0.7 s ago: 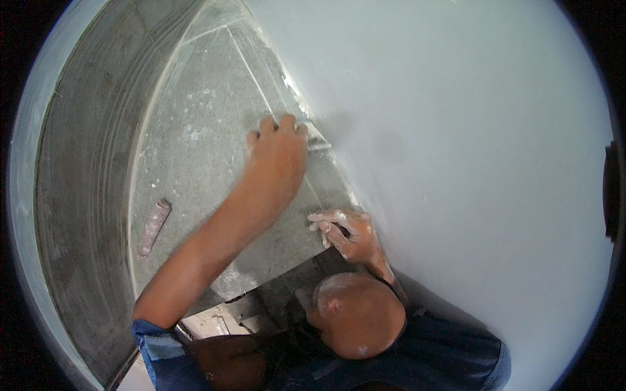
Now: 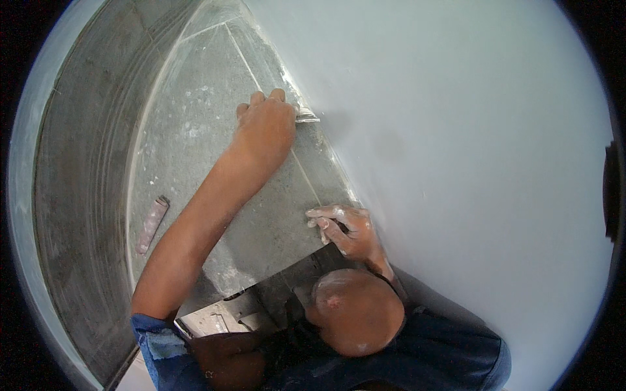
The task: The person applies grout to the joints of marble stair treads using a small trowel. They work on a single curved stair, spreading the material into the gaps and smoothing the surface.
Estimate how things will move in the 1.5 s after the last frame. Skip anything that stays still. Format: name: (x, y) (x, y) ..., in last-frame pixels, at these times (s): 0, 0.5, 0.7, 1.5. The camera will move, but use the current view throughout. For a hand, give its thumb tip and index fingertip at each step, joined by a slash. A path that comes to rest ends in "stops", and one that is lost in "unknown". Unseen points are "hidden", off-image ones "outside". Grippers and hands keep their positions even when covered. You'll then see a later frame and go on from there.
left hand: (282, 126)/(284, 117) (287, 131)/(284, 120) (285, 126)/(282, 115) (280, 112)/(281, 107)

